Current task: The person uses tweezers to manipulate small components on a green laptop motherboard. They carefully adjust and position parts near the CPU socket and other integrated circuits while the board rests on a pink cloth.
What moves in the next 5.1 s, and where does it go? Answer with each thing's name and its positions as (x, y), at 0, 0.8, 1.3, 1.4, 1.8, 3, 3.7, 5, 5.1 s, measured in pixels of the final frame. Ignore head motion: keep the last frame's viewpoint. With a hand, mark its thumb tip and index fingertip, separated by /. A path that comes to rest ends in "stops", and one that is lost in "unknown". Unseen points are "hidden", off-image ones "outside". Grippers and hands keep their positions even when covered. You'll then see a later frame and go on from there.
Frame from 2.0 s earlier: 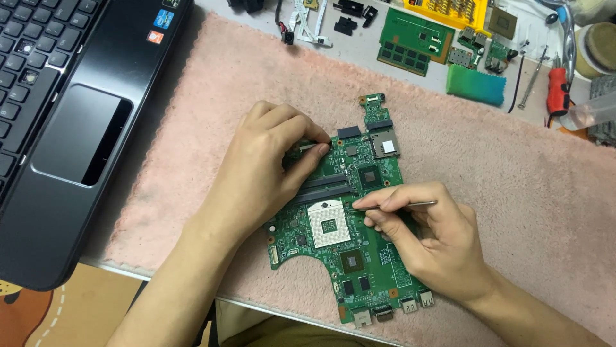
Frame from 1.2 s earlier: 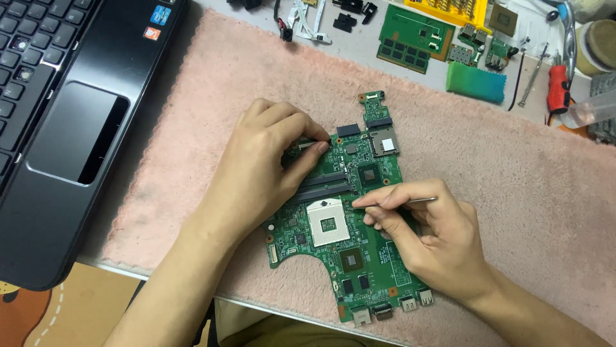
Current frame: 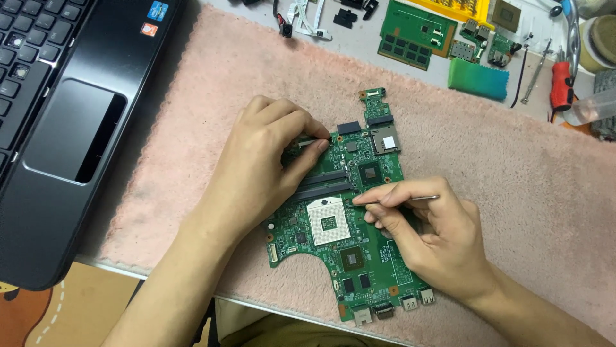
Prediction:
green laptop motherboard: (343, 205) (345, 203) (352, 194) (354, 193) (354, 193) (354, 194) (354, 194) (358, 197) (359, 195)
metal tweezers: (397, 200) (417, 217) (413, 218) (409, 217) (412, 218) (413, 217) (412, 217) (433, 210) (428, 210)
left hand: (324, 144)/(323, 142) (346, 189)/(335, 146) (329, 153)/(322, 138) (331, 151)/(322, 136) (331, 150)/(324, 136) (329, 150)/(323, 137) (329, 149)/(323, 137) (351, 190)/(338, 127) (352, 186)/(335, 126)
right hand: (376, 209)/(391, 202) (378, 221)/(385, 203) (385, 211)/(389, 206) (381, 214)/(386, 206) (382, 212)/(388, 207) (380, 209)/(389, 211) (381, 213)/(387, 210) (401, 201)/(402, 200) (402, 198)/(394, 203)

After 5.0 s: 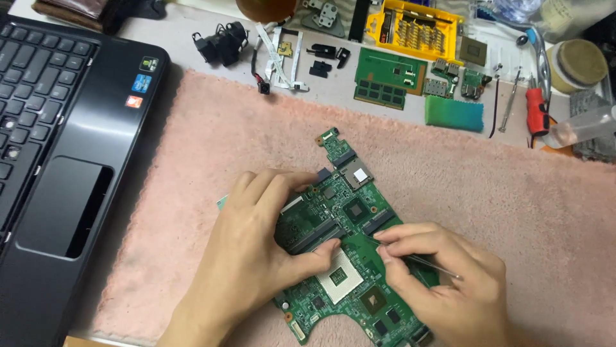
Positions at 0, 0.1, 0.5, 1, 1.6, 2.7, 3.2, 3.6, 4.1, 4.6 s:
metal tweezers: (419, 259) (413, 259) (412, 250) (413, 250) (432, 230) (403, 232) (407, 225) (401, 226) stops
left hand: (336, 245)/(317, 184) (337, 240)/(315, 182) (340, 235)/(307, 202) (341, 236)/(309, 203) (341, 240)/(307, 201) (331, 250)/(308, 209) stops
right hand: (387, 250)/(388, 250) (388, 247)/(380, 254) (385, 234)/(379, 241) (383, 231)/(380, 240) (402, 233)/(426, 220) (379, 242)/(408, 227) (380, 235)/(414, 222) (376, 239)/(409, 219) (378, 236)/(408, 223) (376, 240)/(407, 224)

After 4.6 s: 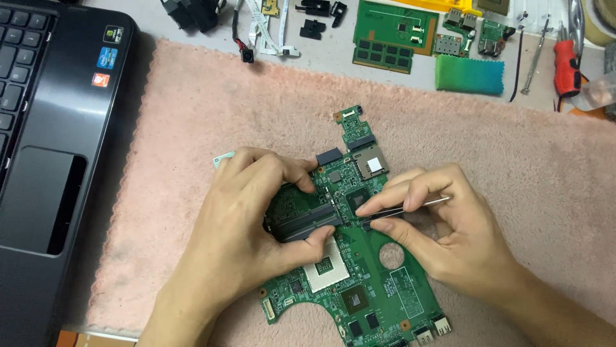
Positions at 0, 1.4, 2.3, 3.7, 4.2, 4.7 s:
green laptop motherboard: (335, 243) (334, 243) (336, 244) (322, 253) (333, 267) (334, 266)
metal tweezers: (405, 208) (406, 211) (445, 169) (455, 182) (450, 195) (419, 223)
left hand: (326, 234)/(303, 195) (326, 235)/(303, 196) (328, 235)/(305, 193) (325, 247)/(317, 201) (341, 272)/(331, 215) (341, 265)/(328, 221)
right hand: (378, 224)/(413, 206) (378, 222)/(412, 210) (420, 192)/(446, 169) (463, 189)/(453, 175) (457, 181)/(450, 193) (397, 260)/(400, 227)

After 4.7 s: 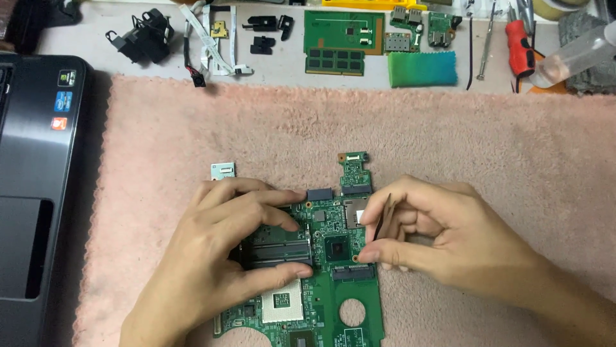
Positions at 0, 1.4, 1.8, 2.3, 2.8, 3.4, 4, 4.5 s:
metal tweezers: (383, 224) (376, 224) (373, 222) (370, 224) (369, 226) (365, 229) (360, 239) (358, 240)
right hand: (366, 263)/(365, 230) (367, 256)/(363, 239) (364, 253)/(363, 241) (363, 257)/(358, 242) (360, 258)/(355, 245) (360, 261)/(353, 252) (354, 264)/(345, 255) (354, 265)/(360, 264)

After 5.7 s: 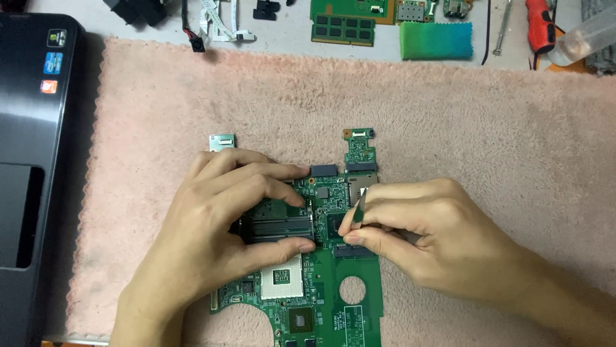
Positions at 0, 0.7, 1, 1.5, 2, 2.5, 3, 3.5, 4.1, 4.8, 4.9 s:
metal tweezers: (357, 214) (357, 217) (357, 213) (360, 212) (367, 200) (386, 204) (372, 208) (390, 206) (363, 212) (355, 211) (361, 211)
right hand: (347, 236)/(349, 244) (350, 237)/(354, 241) (350, 236)/(363, 245) (354, 235)/(364, 242) (356, 231)/(351, 205) (364, 235)/(357, 231) (349, 233)/(345, 228) (369, 233)/(365, 229) (341, 236)/(344, 236) (330, 236)/(339, 241) (335, 235)/(338, 238)

